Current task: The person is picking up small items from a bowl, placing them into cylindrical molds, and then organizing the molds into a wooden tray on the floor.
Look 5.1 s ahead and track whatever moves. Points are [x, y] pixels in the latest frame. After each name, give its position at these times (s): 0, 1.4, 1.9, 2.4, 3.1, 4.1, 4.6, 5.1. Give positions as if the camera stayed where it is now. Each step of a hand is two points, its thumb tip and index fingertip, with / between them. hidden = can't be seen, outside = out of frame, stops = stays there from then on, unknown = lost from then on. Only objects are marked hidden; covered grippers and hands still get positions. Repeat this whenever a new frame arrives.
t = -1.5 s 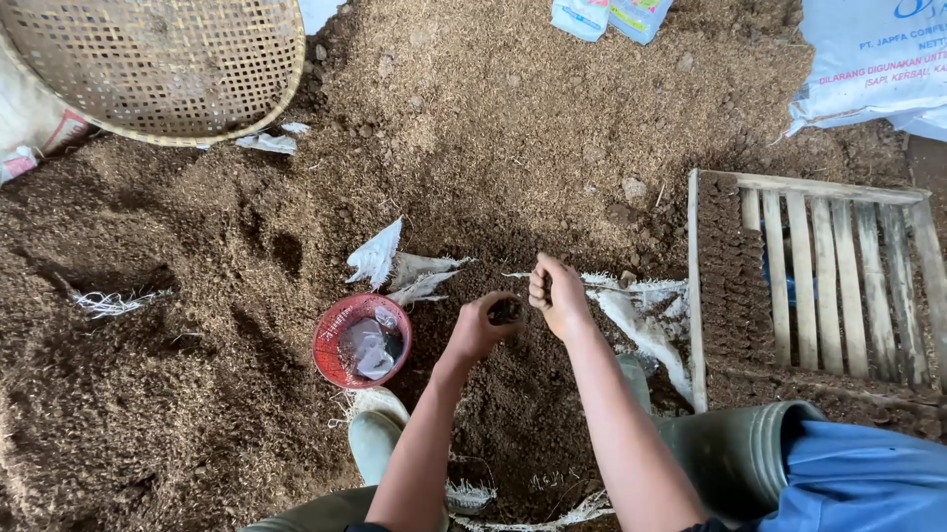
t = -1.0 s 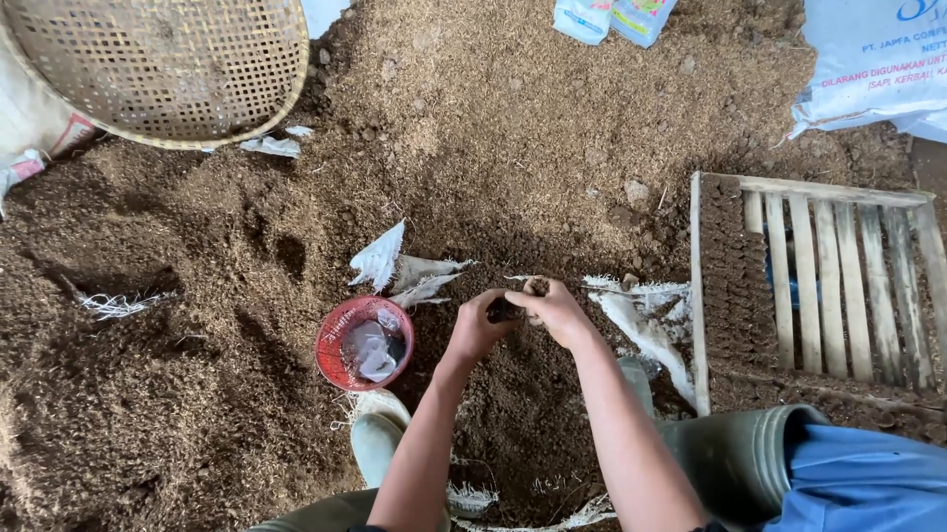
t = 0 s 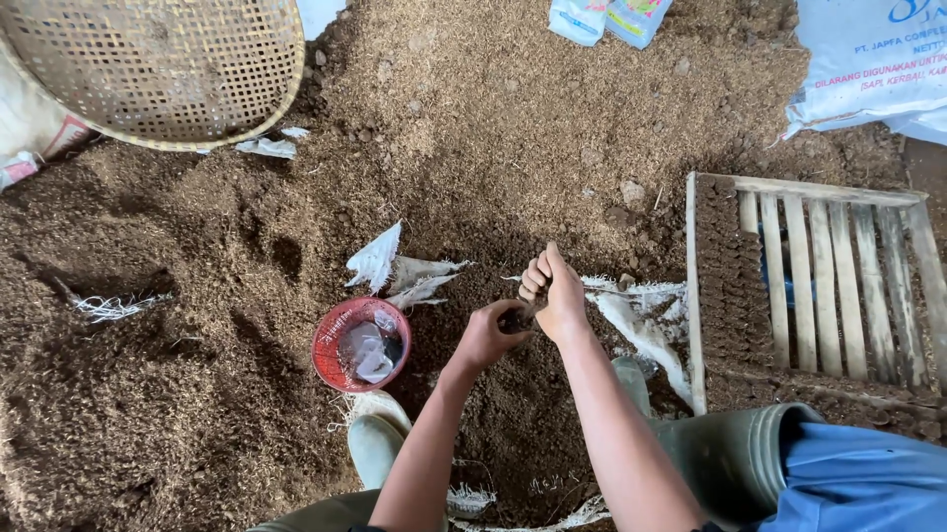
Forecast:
small soil-filled plastic sleeve: [513, 321] [513, 322] [504, 316] [497, 313] [486, 307] [470, 301] [469, 304] [491, 306]
left hand: [530, 336]/[527, 307] [534, 340]/[527, 309] [522, 330]/[518, 302] [516, 327]/[508, 296] [502, 316]/[499, 293] [489, 306]/[477, 289] [493, 312]/[480, 287] [513, 315]/[507, 291]
right hand: [553, 241]/[551, 275] [550, 239]/[549, 279] [521, 265]/[545, 290] [506, 289]/[527, 306] [496, 313]/[498, 307] [506, 296]/[499, 294] [493, 383]/[496, 369] [566, 258]/[554, 275]

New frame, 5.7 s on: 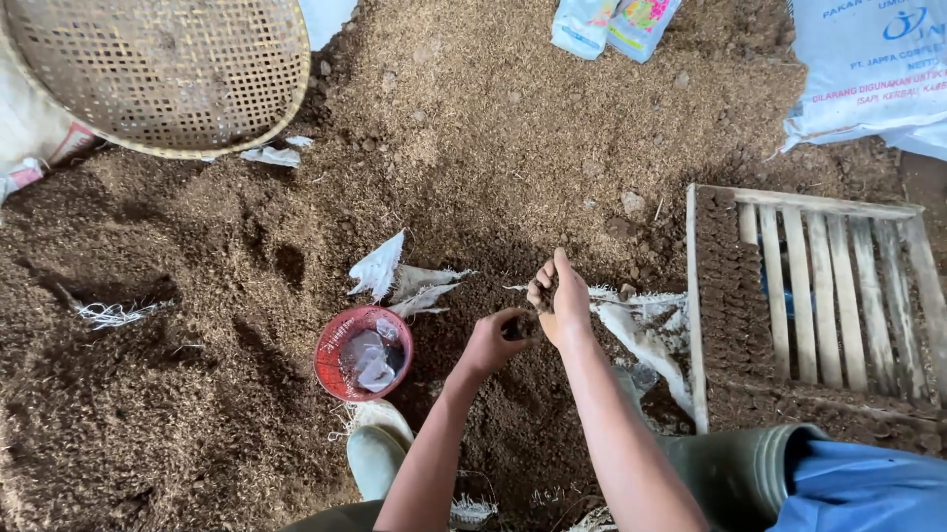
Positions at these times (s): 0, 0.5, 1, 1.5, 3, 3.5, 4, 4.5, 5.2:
small soil-filled plastic sleeve: [516, 328] [508, 322] [499, 316] [497, 320] [484, 275] [500, 282] [491, 275] stops
left hand: [536, 344]/[528, 314] [528, 333]/[519, 304] [518, 324]/[505, 296] [520, 327]/[507, 298] [507, 287]/[493, 258] [519, 293]/[509, 266] [515, 285]/[504, 259] [509, 280]/[492, 257] [502, 282]/[491, 259]
right hand: [563, 251]/[553, 275] [543, 258]/[536, 278] [503, 293]/[510, 288] [499, 303]/[504, 298] [550, 245]/[544, 275] [539, 179]/[541, 216] [515, 199]/[515, 231] [497, 253]/[502, 247] [495, 244]/[494, 251]

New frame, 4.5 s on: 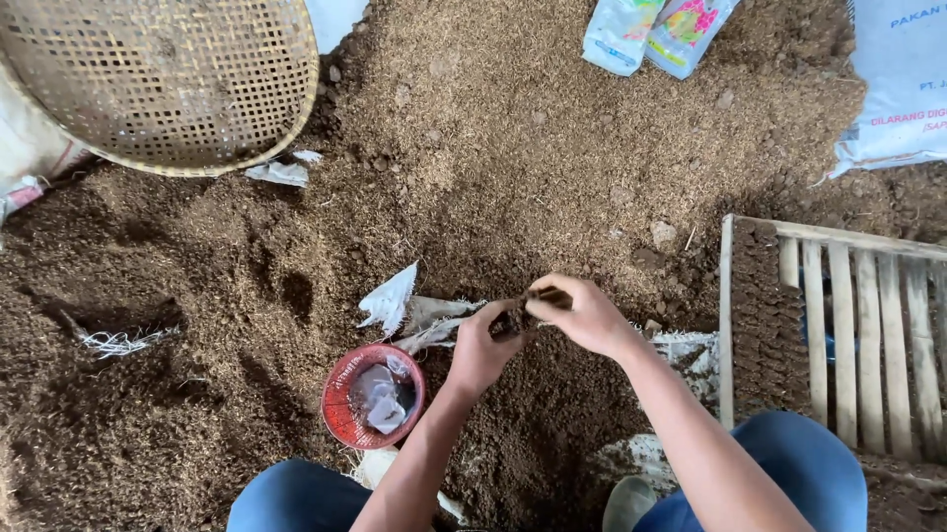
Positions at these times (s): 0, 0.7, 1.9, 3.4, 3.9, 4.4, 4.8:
small soil-filled plastic sleeve: [509, 322] [508, 324] [504, 324] [657, 283] [853, 283] [810, 288] [798, 277]
left hand: [534, 333]/[516, 302] [527, 334]/[515, 304] [525, 329]/[515, 307] [658, 300]/[631, 272] [717, 323]/[723, 325] [754, 306]/[785, 296] [754, 300]/[782, 291]
right hand: [524, 306]/[528, 295] [521, 296]/[518, 296] [515, 304]/[515, 298] [643, 307]/[647, 271] [831, 287]/[846, 271] [803, 292]/[810, 278] [803, 269]/[797, 269]

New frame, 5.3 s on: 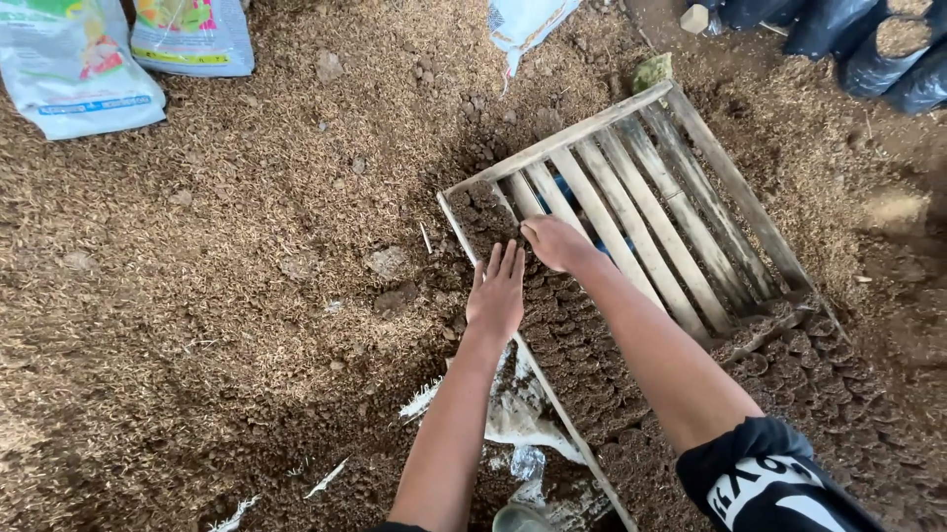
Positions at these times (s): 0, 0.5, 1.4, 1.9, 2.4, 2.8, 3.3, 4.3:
left hand: [503, 291]/[521, 253] [509, 286]/[527, 246] [525, 246]/[535, 224] [420, 270]/[433, 265] outside outside outside outside
right hand: [522, 225]/[523, 229] [526, 223]/[528, 225] [546, 224]/[537, 221] [544, 203]/[539, 197] [245, 360]/[240, 359] outside outside outside

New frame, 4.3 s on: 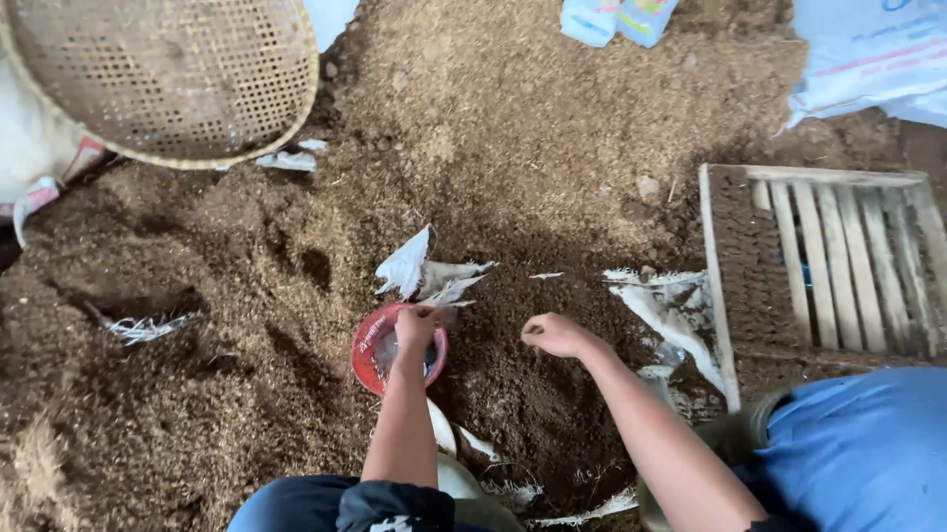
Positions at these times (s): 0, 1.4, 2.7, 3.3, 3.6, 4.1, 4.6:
small clear plastic sleeve: [442, 315] [541, 252] [531, 260] [535, 253] [535, 242] [531, 250] [531, 250]
left hand: [439, 315]/[436, 314] [549, 249]/[523, 251] [522, 251]/[527, 259] [531, 248]/[526, 250] [538, 246]/[530, 244] [517, 249]/[518, 249] [520, 259]/[525, 260]
right hand: [523, 338]/[525, 337] [550, 258]/[550, 258] [539, 254]/[535, 257] [546, 247]/[546, 251] [541, 242]/[540, 246] [540, 253]/[540, 252] [534, 258]/[540, 256]

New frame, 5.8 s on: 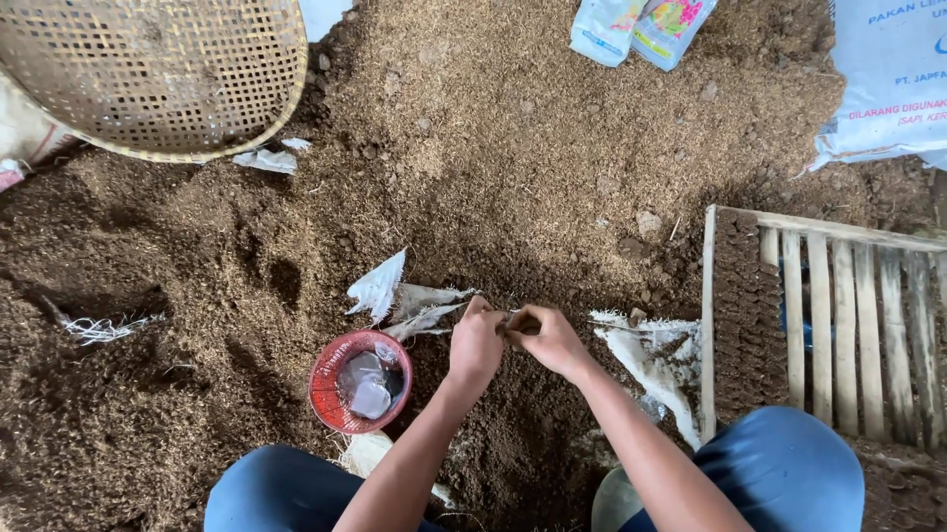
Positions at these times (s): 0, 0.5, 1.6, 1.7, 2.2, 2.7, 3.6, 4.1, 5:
small clear plastic sleeve: [506, 324] [491, 319] [500, 331] [501, 331] [494, 340] [497, 337] [508, 339] [509, 341] hidden
left hand: [502, 326]/[506, 325] [492, 323]/[488, 323] [499, 330]/[496, 332] [497, 334]/[495, 333] [491, 341]/[491, 339] [493, 343]/[491, 338] [506, 359]/[497, 347] [506, 359]/[495, 346] [471, 338]/[474, 341]
right hand: [505, 338]/[509, 330] [523, 348]/[516, 333] [571, 354]/[579, 341] [557, 356]/[565, 343] [493, 396]/[499, 371] [533, 315]/[525, 317] [543, 271]/[535, 306] [542, 275]/[536, 310] [512, 340]/[507, 327]

